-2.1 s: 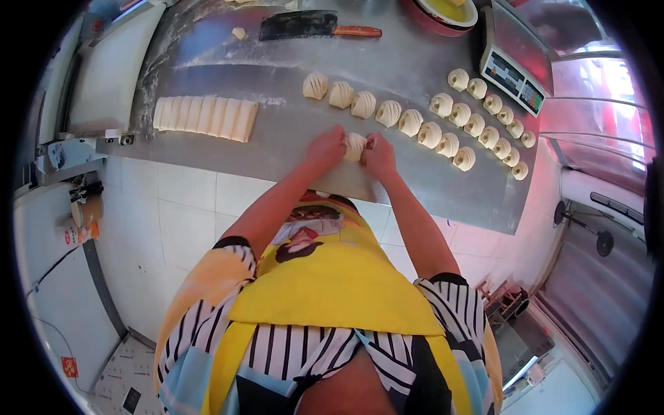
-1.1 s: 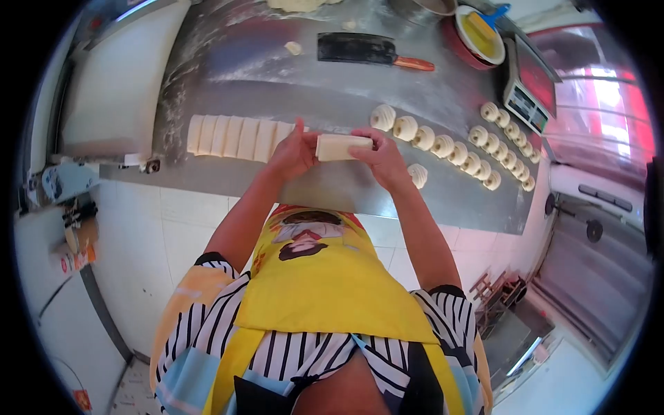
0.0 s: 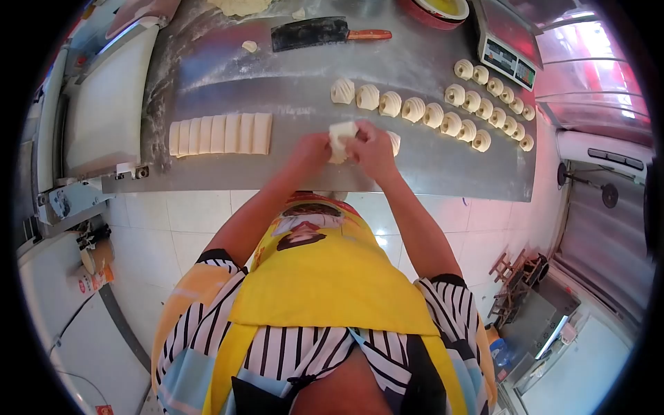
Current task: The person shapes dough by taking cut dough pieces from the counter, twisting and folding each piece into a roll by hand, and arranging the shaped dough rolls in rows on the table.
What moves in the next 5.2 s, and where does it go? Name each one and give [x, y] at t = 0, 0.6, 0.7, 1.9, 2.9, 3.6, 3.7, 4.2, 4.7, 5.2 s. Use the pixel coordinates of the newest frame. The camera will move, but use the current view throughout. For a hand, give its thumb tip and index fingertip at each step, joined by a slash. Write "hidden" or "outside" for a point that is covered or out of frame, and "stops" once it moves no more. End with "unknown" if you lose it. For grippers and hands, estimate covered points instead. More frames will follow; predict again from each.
pale dough piece: [341, 141] [338, 149] [332, 140] [334, 144] [362, 132] stops
pale dough piece: [261, 134] [261, 134] [261, 134] [261, 134] [268, 125] [316, 142] [312, 145] [314, 142] [311, 144] [308, 152]
left hand: [332, 152]/[333, 147] [328, 147]/[333, 133] [324, 142]/[328, 134] [326, 141]/[324, 139] [276, 139]/[282, 127] [299, 133]/[298, 127] [299, 133]/[299, 124] [302, 153]/[304, 145] [301, 147]/[302, 136] [298, 153]/[297, 143]
right hand: [344, 145]/[343, 134] [341, 136]/[336, 144] [340, 135]/[334, 141] [348, 145]/[353, 135] [266, 126]/[274, 110] [315, 145]/[319, 134] [311, 148]/[311, 137] [310, 120]/[308, 121] [313, 132]/[311, 145] [319, 153]/[319, 144]

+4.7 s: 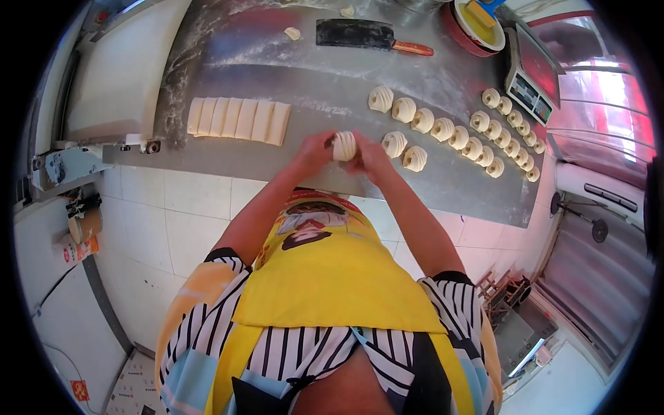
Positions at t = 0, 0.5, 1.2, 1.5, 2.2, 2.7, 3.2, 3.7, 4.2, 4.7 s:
pale dough piece: [344, 146] [337, 153] [336, 148] [363, 136] stops
pale dough piece: [278, 123] [278, 123] [278, 123] [278, 123] [272, 129] [330, 133] [338, 165] [331, 156] [315, 138] [309, 151]
left hand: [337, 149]/[338, 137] [328, 153]/[329, 143] [327, 147]/[325, 143] [351, 137]/[349, 134] [313, 152]/[318, 144] [314, 127]/[318, 125] [326, 151]/[329, 139] [317, 162]/[323, 156] [307, 139]/[312, 128] [299, 148]/[305, 137]
right hand: [352, 136]/[345, 148] [348, 156]/[350, 147] [350, 149]/[352, 138] [383, 144]/[386, 136] [275, 124]/[280, 106] [329, 144]/[339, 126] [346, 173]/[345, 156] [336, 134]/[330, 134] [327, 133]/[319, 140] [320, 155]/[322, 146]

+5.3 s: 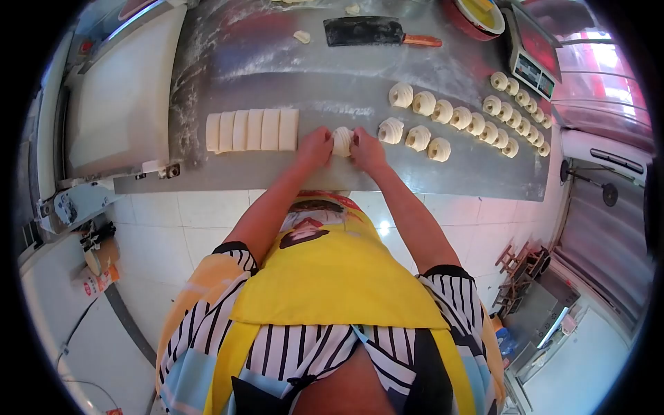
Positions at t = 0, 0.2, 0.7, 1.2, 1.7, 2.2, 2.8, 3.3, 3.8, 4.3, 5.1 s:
pale dough piece: [342, 142] [341, 142] [346, 142] [368, 117] stops
pale dough piece: [288, 130] [288, 130] [288, 130] [288, 132] [310, 122] [333, 131] [332, 143] [344, 149] [333, 149] [335, 152] [342, 118]
left hand: [332, 142]/[329, 140] [331, 140]/[327, 139] [338, 137]/[335, 136] [290, 107]/[286, 94] [264, 111]/[292, 116] [318, 122]/[325, 129] [324, 138]/[327, 135] [332, 148]/[332, 137] [322, 152]/[325, 142] [325, 157]/[324, 148] [329, 120]/[325, 118]
right hand: [353, 143]/[356, 138] [353, 142]/[355, 136] [359, 144]/[362, 132] [310, 114]/[317, 98] [305, 122]/[313, 109] [341, 144]/[346, 125] [341, 160]/[337, 137] [342, 131]/[334, 139] [339, 151]/[340, 149] [344, 156]/[347, 148] [362, 141]/[366, 134]

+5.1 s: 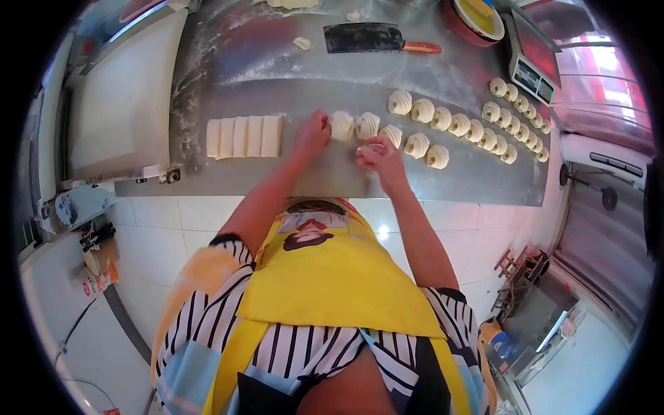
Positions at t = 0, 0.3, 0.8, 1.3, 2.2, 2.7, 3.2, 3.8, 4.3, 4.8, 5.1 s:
pale dough piece: [271, 136] [271, 136] [293, 133] [319, 147] [334, 161] [325, 150] [323, 155] [322, 153] [315, 117] stops
pale dough piece: [254, 136] [254, 136] [254, 136] [254, 136] [254, 136] [254, 136] [254, 136] [254, 136] [254, 136] [254, 142] [296, 145]
left hand: [328, 127]/[324, 125] [305, 135]/[305, 123] [285, 148]/[290, 135] [301, 136]/[312, 145] [323, 170]/[329, 158] [316, 155]/[318, 146] [309, 159]/[312, 149] [307, 155]/[307, 149] [292, 131]/[290, 117] [276, 148]/[283, 138] [278, 144]/[289, 138]
right hand: [360, 149]/[365, 142] [313, 126]/[320, 113] [276, 134]/[285, 118] [324, 165]/[328, 143] [334, 144]/[328, 145] [332, 145]/[324, 156] [330, 157]/[335, 149] [333, 153]/[335, 143] [313, 139]/[320, 126] [254, 141]/[261, 121] [299, 147]/[309, 132]

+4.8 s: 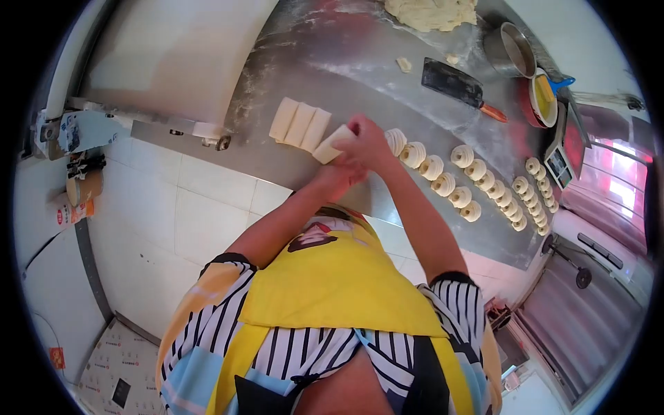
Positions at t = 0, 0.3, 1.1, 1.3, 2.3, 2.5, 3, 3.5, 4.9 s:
pale dough piece: [333, 144] [381, 168] [399, 217] [414, 220] [393, 204] [393, 203] [394, 202] [419, 199] [422, 203]
pale dough piece: [315, 130] [315, 130] [315, 130] [315, 130] [315, 130] [315, 130] [315, 130] [315, 130] [375, 186]
left hand: [357, 161]/[364, 152] [370, 162]/[377, 158] [390, 205]/[393, 196] [395, 224]/[401, 218] [381, 196]/[385, 187] [383, 198]/[385, 188] [381, 198]/[379, 190] [402, 189]/[401, 179] [372, 177]/[375, 181]
right hand: [339, 145]/[350, 127] [387, 172]/[396, 160] [403, 231]/[405, 217] [417, 207]/[414, 203] [395, 205]/[400, 200] [395, 203]/[398, 197] [398, 200]/[401, 194] [418, 202]/[422, 199] [387, 200]/[398, 187]

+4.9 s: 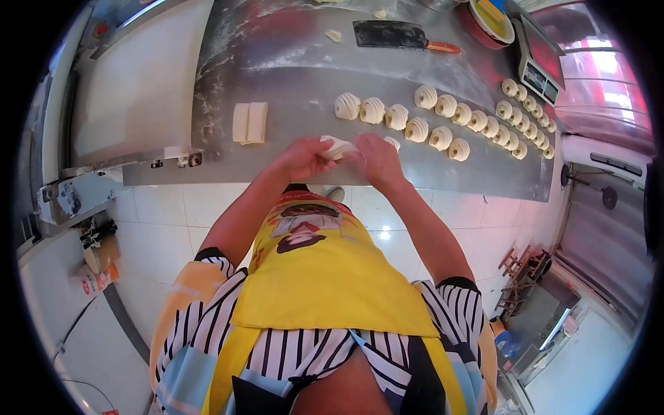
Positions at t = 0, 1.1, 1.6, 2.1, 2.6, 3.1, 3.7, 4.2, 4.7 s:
pale dough piece: [392, 144] [392, 144] [392, 144] [392, 144] [384, 150] [406, 82] [406, 90] stops
pale dough piece: [336, 148] [345, 158] [338, 154] [337, 155] [334, 147] [324, 104] [313, 102] stops
pale dough piece: [257, 122] [257, 122] [257, 122] [257, 122] [257, 122] [257, 122] [257, 122] [280, 120] [318, 148]
left hand: [329, 141]/[336, 145] [335, 154]/[337, 147] [328, 155]/[327, 145] [326, 157]/[326, 147] [325, 145]/[323, 140] [315, 107]/[316, 91] [306, 153]/[304, 136] [270, 135]/[278, 120] [309, 141]/[313, 140]
right hand: [349, 156]/[354, 140] [350, 143]/[344, 149] [345, 157]/[345, 149] [348, 153]/[351, 146] [377, 161]/[384, 139] [399, 95]/[409, 72] [281, 95]/[289, 72] [282, 124]/[290, 109] [329, 159]/[329, 139]

